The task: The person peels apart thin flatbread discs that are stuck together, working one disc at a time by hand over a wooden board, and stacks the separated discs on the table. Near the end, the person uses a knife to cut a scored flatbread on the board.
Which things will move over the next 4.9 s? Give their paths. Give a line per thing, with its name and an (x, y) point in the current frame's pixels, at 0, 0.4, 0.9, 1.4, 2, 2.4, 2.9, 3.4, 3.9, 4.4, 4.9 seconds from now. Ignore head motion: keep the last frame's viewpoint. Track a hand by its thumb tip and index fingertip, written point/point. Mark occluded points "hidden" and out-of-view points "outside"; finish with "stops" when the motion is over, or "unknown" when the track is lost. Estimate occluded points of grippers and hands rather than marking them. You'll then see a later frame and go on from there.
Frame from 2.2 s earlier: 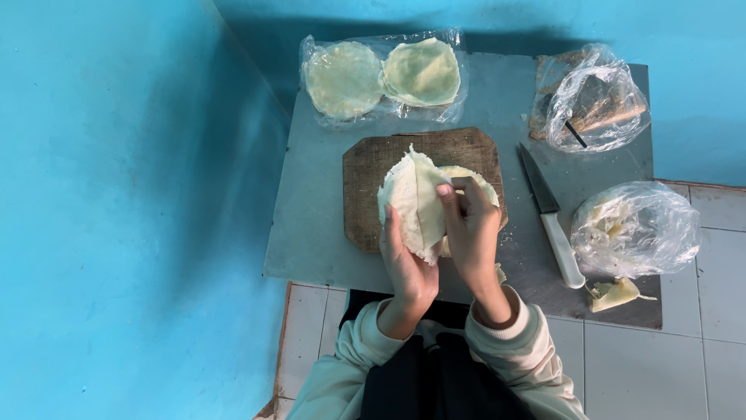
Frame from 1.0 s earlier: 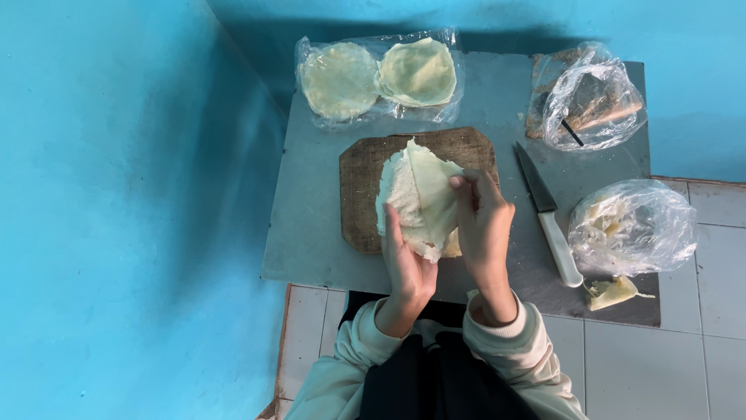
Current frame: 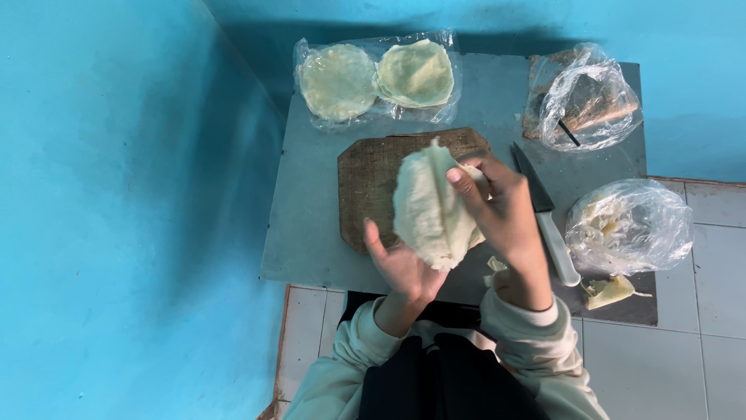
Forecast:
thin pale flatbread disc: (450, 204) (460, 209) (442, 195) (438, 202) (453, 195) (465, 187) (483, 183) (496, 174) (504, 170) (514, 168) (521, 165)
speckled ragged flatbread disc: (424, 208) (446, 219) (425, 216) (426, 219) (433, 212) (435, 210) (435, 205) (434, 200) (432, 198) (429, 197) (426, 207)
left hand: (367, 225)/(425, 191) (371, 196)/(441, 181) (417, 201)/(420, 182) (403, 200)/(422, 184) (404, 198)/(425, 180) (403, 200)/(425, 180) (403, 200)/(425, 181) (398, 200)/(417, 180) (394, 204)/(415, 186) (389, 208)/(407, 186) (381, 214)/(403, 194)
right hand: (452, 178)/(457, 177) (456, 193)/(461, 182) (441, 189)/(450, 183) (430, 183)/(441, 174) (461, 164)/(470, 159) (481, 153)/(486, 152) (505, 141)/(512, 142) (527, 131)/(537, 131) (546, 121)/(552, 129) (568, 118)/(569, 125) (583, 117)/(581, 126)

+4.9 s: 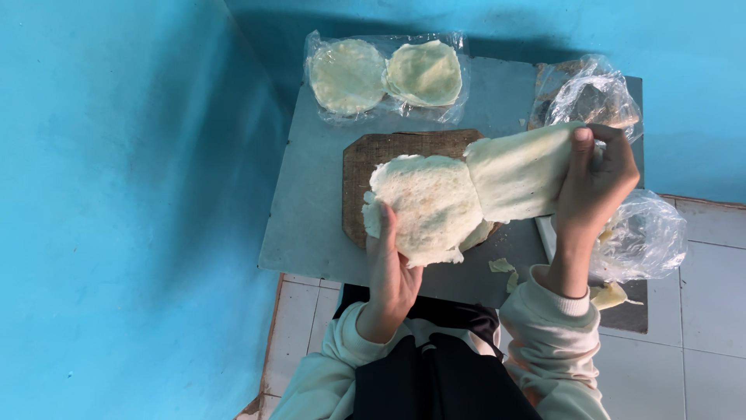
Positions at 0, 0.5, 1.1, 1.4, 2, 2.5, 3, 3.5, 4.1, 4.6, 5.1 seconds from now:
thin pale flatbread disc: (520, 173) (535, 180) (452, 205) (454, 203) (454, 202) (436, 224) (448, 209) (453, 212) stops
speckled ragged flatbread disc: (424, 208) (336, 199) (345, 197) (344, 197) (350, 197) (334, 198) (335, 197) (346, 198) (406, 205) (438, 200) (449, 201)
left hand: (379, 212)/(402, 194) (302, 215)/(315, 189) (313, 212)/(327, 189) (314, 212)/(328, 189) (317, 211)/(331, 187) (303, 211)/(316, 186) (303, 211)/(316, 187) (314, 210)/(329, 186) (372, 204)/(392, 186) (398, 209)/(411, 193) (420, 200)/(413, 179)
right hand: (583, 129)/(580, 138) (560, 122)/(564, 127) (469, 197)/(447, 176) (448, 208)/(437, 188) (434, 222)/(419, 204) (446, 185)/(452, 178) (461, 174)/(465, 166) (478, 181)/(483, 173) (469, 187)/(445, 182) (470, 190)/(471, 177) (471, 184)/(479, 171)

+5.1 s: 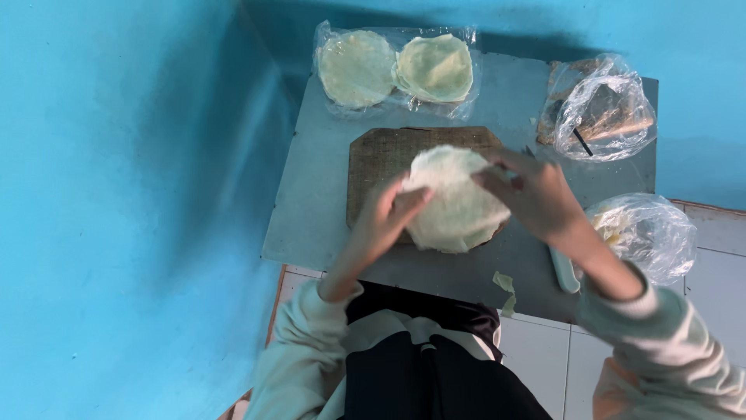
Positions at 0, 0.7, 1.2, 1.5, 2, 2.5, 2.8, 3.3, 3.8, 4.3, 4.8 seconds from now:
speckled ragged flatbread disc: (455, 198) (433, 70) (434, 63) stops
small stack of smooth flatbread discs: (455, 212) (455, 212) (449, 211) (447, 213) (449, 212) (442, 196) (443, 200) (441, 199) (455, 205) (457, 208) (451, 197)
left hand: (425, 196)/(419, 175) (410, 37)/(402, 12) (425, 211)/(423, 170) (423, 210)/(424, 180) (427, 204)/(429, 182) (419, 168)/(427, 173) (384, 126)/(429, 174) (389, 126)/(433, 172) (436, 220)/(423, 163) (448, 233)/(439, 171) (441, 232)/(443, 195)
right hand: (478, 181)/(486, 169) (454, 67)/(464, 57) (453, 199)/(462, 175) (450, 201)/(457, 176) (463, 197)/(460, 172) (445, 174)/(444, 138) (436, 183)/(425, 153) (443, 186)/(437, 177) (457, 196)/(450, 183) (473, 193)/(461, 181) (449, 161)/(438, 147)

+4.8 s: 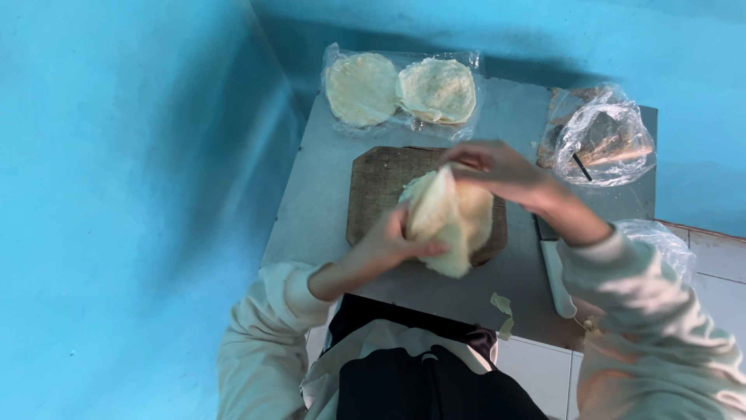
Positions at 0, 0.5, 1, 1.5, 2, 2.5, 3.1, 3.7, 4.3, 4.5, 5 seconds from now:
small stack of smooth flatbread discs: (450, 217) (399, 179) (396, 163) (387, 107) (422, 69) (443, 71) (445, 92) (444, 95) (444, 95) (445, 90) (420, 77)
left hand: (442, 249)/(445, 212) (384, 169)/(402, 161) (378, 146)/(385, 145) (363, 87)/(366, 90) (402, 62)/(399, 51) (423, 59)/(421, 59) (433, 82)/(426, 68) (423, 91)/(403, 77) (426, 81)/(412, 70) (434, 75)/(409, 44) (408, 57)/(408, 53)
right hand: (451, 178)/(441, 164) (425, 137)/(389, 165) (414, 147)/(406, 136) (407, 87)/(415, 76) (441, 55)/(445, 45) (459, 51)/(464, 39) (449, 92)/(469, 65) (447, 99)/(473, 86) (456, 87)/(476, 73) (459, 74)/(471, 62) (435, 51)/(435, 41)

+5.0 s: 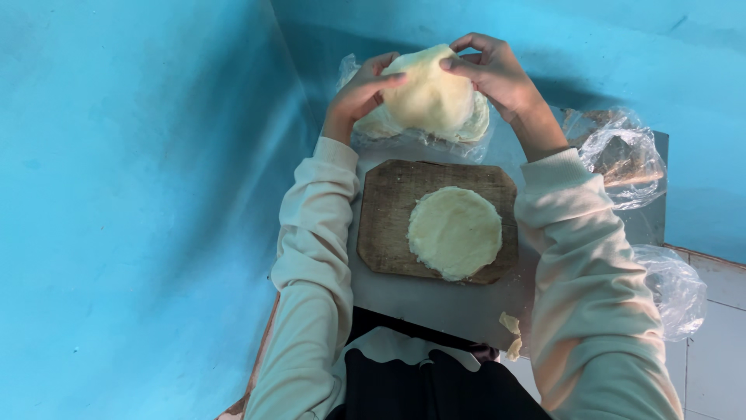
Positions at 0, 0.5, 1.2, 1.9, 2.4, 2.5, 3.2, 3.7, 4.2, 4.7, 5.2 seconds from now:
speckled ragged flatbread disc: (462, 106) (462, 106) (446, 100) (449, 96) hidden hidden hidden hidden hidden hidden hidden
small stack of smooth flatbread discs: (429, 90) (413, 82) (381, 37) (391, 38) (446, 49) (465, 63) (450, 108) (451, 109) (451, 104) (451, 108) (457, 107)
left hand: (418, 70)/(417, 65) (405, 60)/(414, 55) (340, 15)/(357, 3) (348, 12)/(365, 2) (422, 32)/(434, 28) (446, 43)/(456, 39) (449, 102)/(435, 64) (441, 118)/(424, 57) (445, 118)/(421, 56) (423, 100)/(402, 53) (440, 99)/(430, 98)
right hand: (445, 65)/(445, 56) (448, 56)/(451, 49) (449, 118)/(454, 112) (455, 104)/(454, 103) (515, 38)/(449, 79) (544, 37)/(462, 44) (462, 99)/(469, 80) (460, 102)/(472, 96) (451, 96)/(459, 79) (461, 93)/(462, 90) (459, 94)/(460, 87)

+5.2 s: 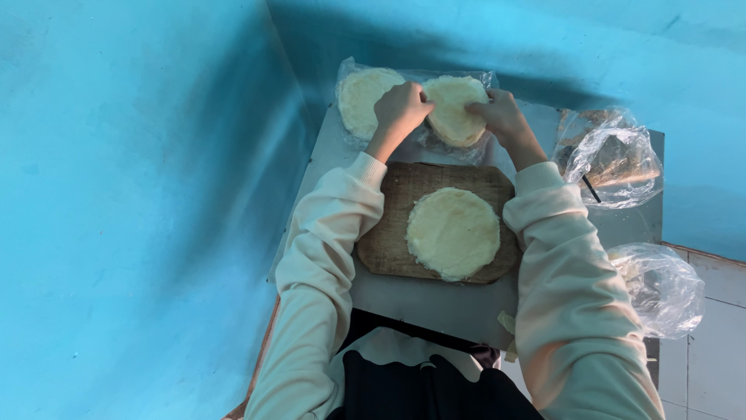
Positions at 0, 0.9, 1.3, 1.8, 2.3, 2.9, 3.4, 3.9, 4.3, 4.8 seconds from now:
small stack of smooth flatbread discs: (455, 108) (461, 103) (455, 81) (452, 78) (451, 94) (500, 101) (483, 107) (509, 91) (538, 79) (525, 105)
stack of wrinkled flatbread discs: hidden (458, 110) (453, 86) (452, 80) (451, 96) (503, 94) (493, 106) (517, 89) (555, 73) (529, 106)
left hand: (438, 101)/(427, 100) (454, 67)/(450, 76) (445, 58)/(436, 65) (416, 36)/(438, 45) (420, 49)/(434, 46) (483, 98)/(488, 73) (495, 72)/(498, 61) (519, 64)/(528, 45) (518, 93)/(529, 46) (505, 75)/(489, 74)
right hand: (456, 96)/(457, 89) (452, 101)/(451, 85) (459, 92)/(445, 72) (495, 76)/(460, 62) (470, 101)/(464, 70) (512, 99)/(520, 77) (497, 104)/(495, 101) (520, 93)/(518, 75) (565, 80)/(557, 57) (560, 90)/(539, 80)

